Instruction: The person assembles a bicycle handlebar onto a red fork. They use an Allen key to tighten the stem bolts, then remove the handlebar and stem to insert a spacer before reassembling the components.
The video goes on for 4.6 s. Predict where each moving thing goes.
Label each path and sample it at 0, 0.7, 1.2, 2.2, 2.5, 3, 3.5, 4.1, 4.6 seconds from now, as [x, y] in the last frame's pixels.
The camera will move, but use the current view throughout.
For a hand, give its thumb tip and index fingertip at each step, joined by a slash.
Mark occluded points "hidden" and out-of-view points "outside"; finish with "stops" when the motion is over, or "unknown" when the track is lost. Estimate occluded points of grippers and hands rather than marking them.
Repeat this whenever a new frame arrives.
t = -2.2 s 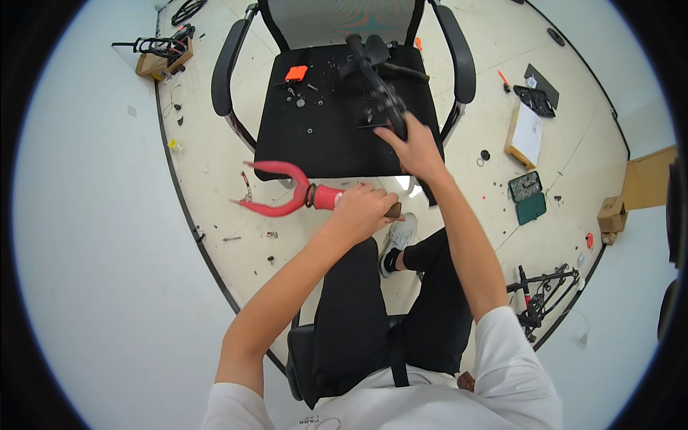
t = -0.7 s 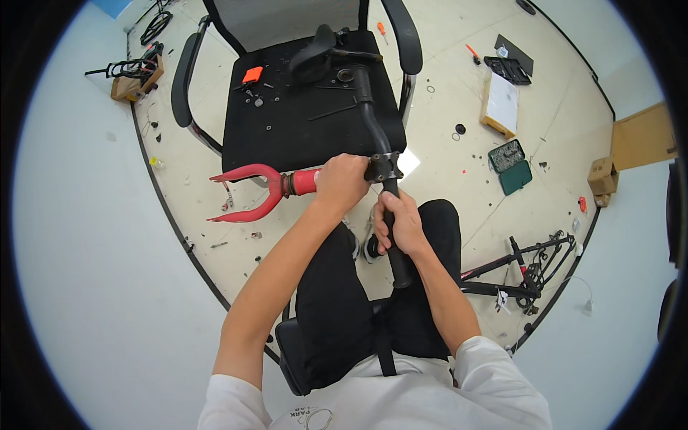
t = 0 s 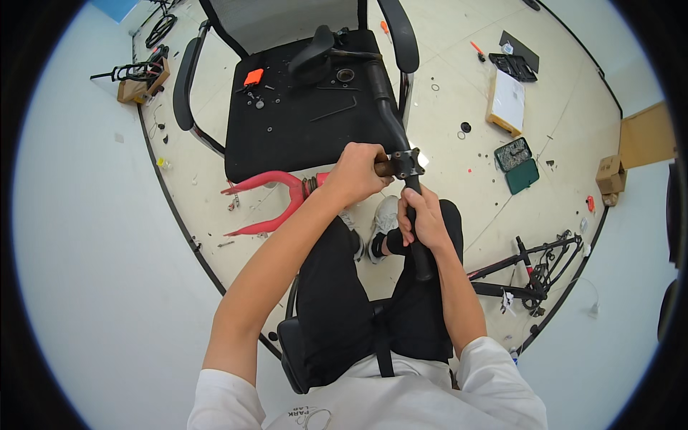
red bicycle fork with frame head tube: [307, 188] [308, 200] [308, 194] [304, 186] [305, 185] [313, 187] [326, 178] [325, 179] [321, 174]
black handlebar with stem: [405, 163] [398, 166] [403, 166] [392, 174] [389, 156] [398, 167] [405, 140] [403, 158] [403, 163]
left hand: [387, 179]/[382, 162] [387, 190]/[382, 163] [388, 183]/[382, 151] [372, 190]/[368, 169] [361, 183]/[353, 153] [298, 223]/[279, 226] [311, 217]/[287, 220] [310, 217]/[285, 219] [326, 198]/[301, 169]
right hand: [408, 188]/[405, 204] [411, 184]/[408, 181] [391, 186]/[385, 162] [377, 188]/[384, 160] [380, 169]/[383, 160] [399, 174]/[398, 152] [404, 186]/[411, 207] [391, 208]/[399, 220] [384, 214]/[393, 219]

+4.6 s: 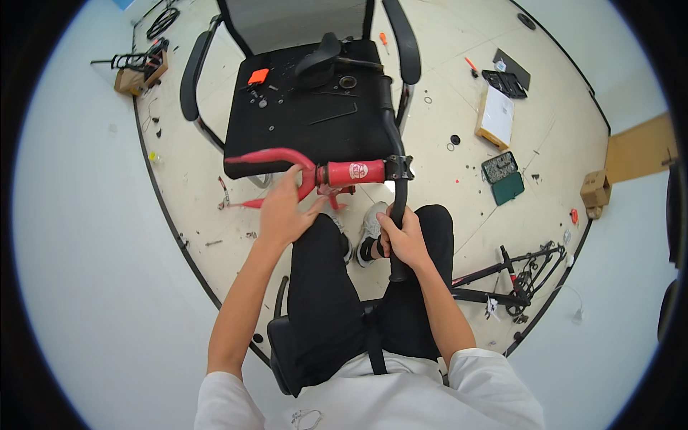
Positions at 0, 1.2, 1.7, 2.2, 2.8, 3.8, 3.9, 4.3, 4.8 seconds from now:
red bicycle fork with frame head tube: [321, 173] [370, 164] [362, 171] [300, 158] [290, 165] [268, 164] stops
black handlebar with stem: [400, 168] [398, 88] [431, 154] [362, 173] [338, 192] [327, 203] stops
black headset top cap with bolt: hidden [258, 262] [264, 252] [260, 214] [302, 175] [289, 172] [287, 177] [266, 198] [320, 281]
left hand: [325, 197]/[302, 168] [262, 258]/[252, 258] [264, 249]/[263, 251] [254, 205]/[254, 203] [302, 168]/[296, 163] [285, 168]/[285, 165] [284, 169]/[283, 167] [258, 189]/[263, 189] [308, 271]/[313, 271]
right hand: [380, 215]/[388, 221] [411, 208]/[413, 217] [412, 213]/[417, 217] [325, 207]/[329, 214] [293, 223]/[295, 233] [353, 194]/[357, 190] [353, 199]/[357, 194] [362, 211]/[365, 208] [331, 285]/[325, 271]

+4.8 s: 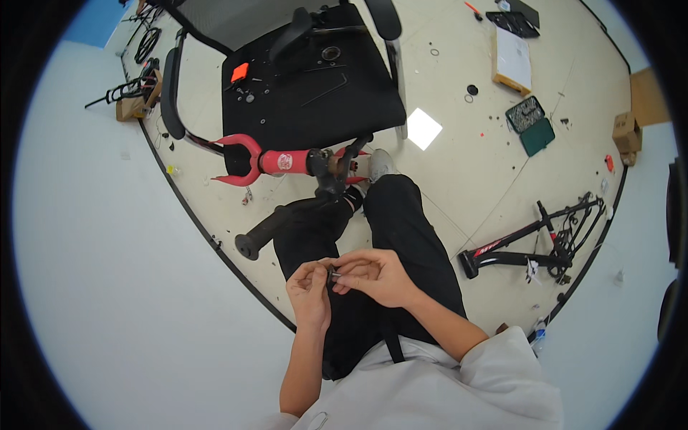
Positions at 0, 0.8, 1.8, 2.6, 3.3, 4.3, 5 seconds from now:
black headset top cap with bolt: [332, 275] [372, 246] hidden [349, 249] [266, 212] [362, 186] [347, 174]
dark headset spacer ring: [331, 53] [331, 53] [337, 53] [337, 168] stops
left hand: [319, 266]/[326, 265] [367, 243]/[374, 241] [359, 222]/[366, 225] [338, 235]/[351, 238] [251, 202]/[262, 194] [353, 180]/[364, 171] [336, 172]/[347, 166]
right hand: [343, 280]/[336, 265] [382, 250]/[377, 243] [336, 59]/[341, 50] [354, 179]/[346, 154] [348, 177]/[351, 157] [372, 191]/[370, 179] [359, 177]/[352, 167]

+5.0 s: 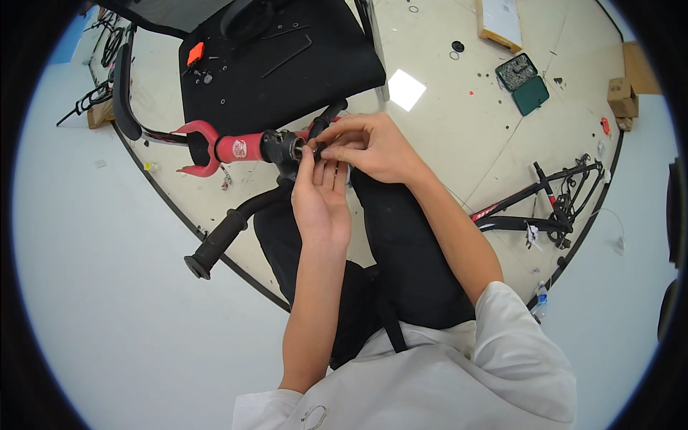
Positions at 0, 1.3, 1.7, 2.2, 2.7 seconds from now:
black headset top cap with bolt: [317, 150] [325, 146] stops
left hand: [303, 150]/[318, 140] [318, 185]/[322, 170] [322, 193]/[332, 183] [335, 193]/[346, 186] [339, 193]/[349, 186]
right hand: [331, 152]/[323, 141] [329, 146]/[335, 144] [334, 143]/[342, 155] [335, 136]/[340, 148] [334, 138]/[339, 148]

